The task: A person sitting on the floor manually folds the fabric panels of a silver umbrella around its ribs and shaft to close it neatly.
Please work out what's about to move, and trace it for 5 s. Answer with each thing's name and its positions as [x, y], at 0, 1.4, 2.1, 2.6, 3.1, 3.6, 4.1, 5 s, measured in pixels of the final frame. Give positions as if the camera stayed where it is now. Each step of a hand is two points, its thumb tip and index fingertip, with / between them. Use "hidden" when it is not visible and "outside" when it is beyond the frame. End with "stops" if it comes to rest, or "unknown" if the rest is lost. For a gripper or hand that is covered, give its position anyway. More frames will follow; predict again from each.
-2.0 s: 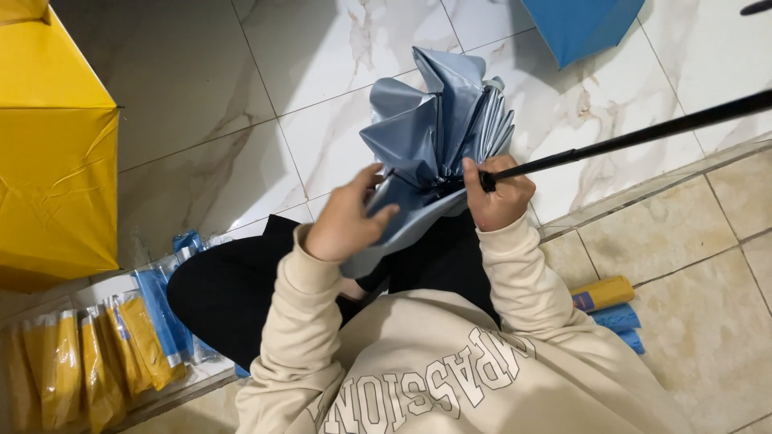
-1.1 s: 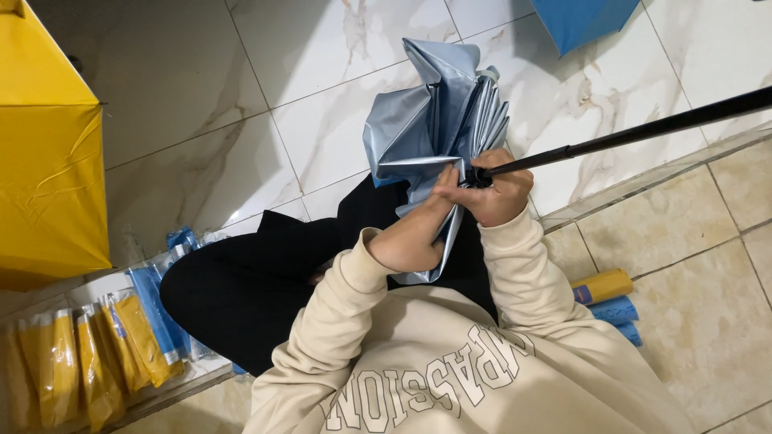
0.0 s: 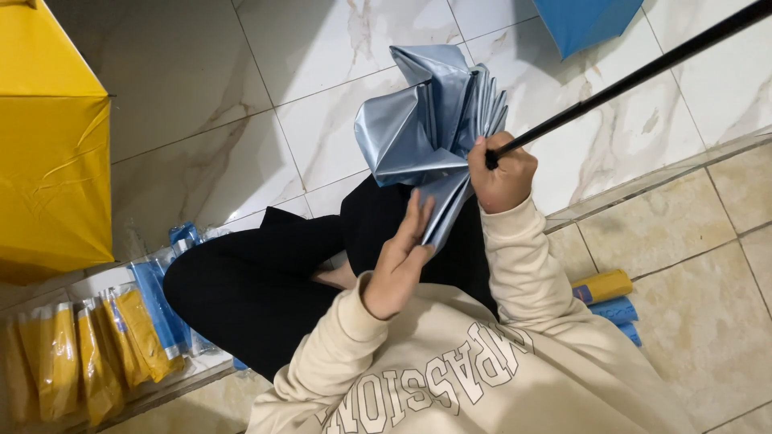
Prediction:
left hand: [429, 246]/[418, 190] [449, 274]/[480, 250] [500, 265]/[458, 244] [436, 194]/[438, 197] [463, 215]/[443, 232] [444, 247]/[427, 264] [478, 265]/[462, 270] [474, 275]/[470, 288]

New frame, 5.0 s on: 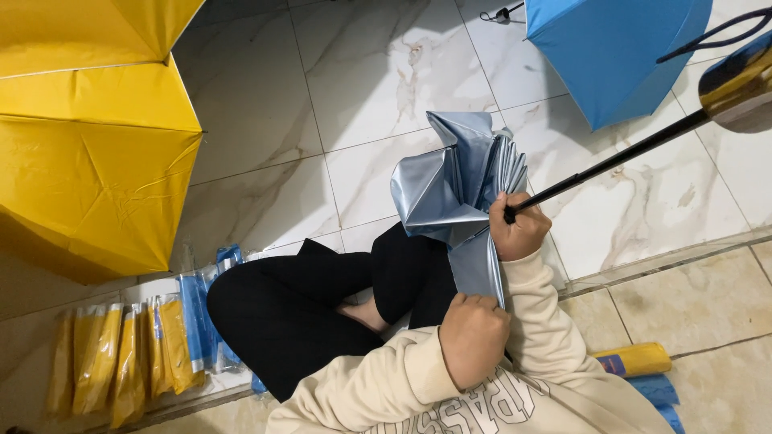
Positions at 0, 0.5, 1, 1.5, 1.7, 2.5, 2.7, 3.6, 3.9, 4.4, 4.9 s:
left hand: [497, 321]/[493, 333] [495, 324]/[493, 334] [474, 236]/[476, 230] [477, 235]/[479, 228] [481, 241]/[479, 235] [499, 237]/[510, 205] [501, 240]/[511, 218] [515, 239]/[502, 225] [518, 242]/[502, 226] [522, 240]/[514, 233] [518, 238]/[514, 228]
right hand: [504, 194]/[504, 208] [505, 195]/[505, 208] [506, 195]/[506, 218] [500, 196]/[504, 220] [498, 196]/[503, 220] [487, 240]/[530, 194] [496, 249]/[546, 191] [552, 215]/[543, 220] [554, 226]/[538, 246] [563, 183]/[559, 211] [528, 224]/[543, 217]

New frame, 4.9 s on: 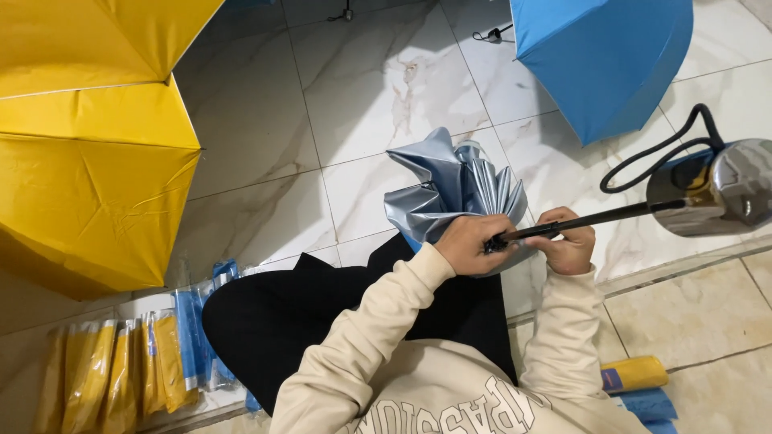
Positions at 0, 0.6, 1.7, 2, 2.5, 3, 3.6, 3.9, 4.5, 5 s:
right hand: [523, 237]/[537, 231] [531, 247]/[527, 241] [530, 257]/[529, 252] [540, 264]/[542, 261] [542, 264]/[543, 269] [532, 256]/[529, 238] [545, 254]/[542, 247] [547, 268]/[557, 259] [547, 268]/[552, 259] [547, 228]/[543, 230]

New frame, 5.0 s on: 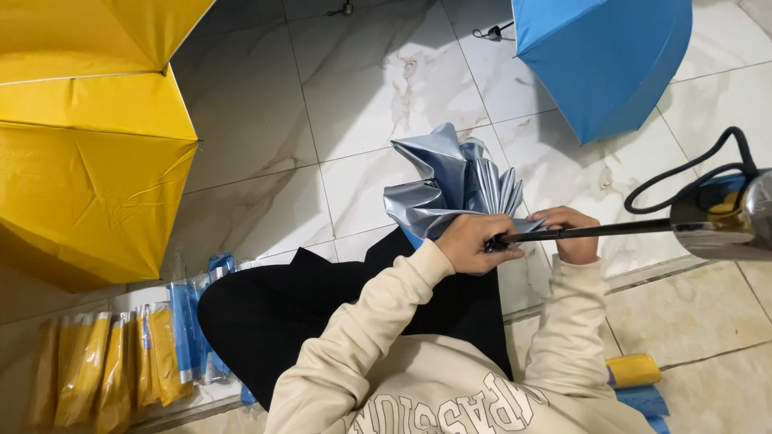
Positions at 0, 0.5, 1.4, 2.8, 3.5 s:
right hand: [545, 224]/[540, 226] [504, 186]/[503, 193] [469, 186]/[468, 194] [494, 170]/[472, 185] [523, 189]/[513, 189]

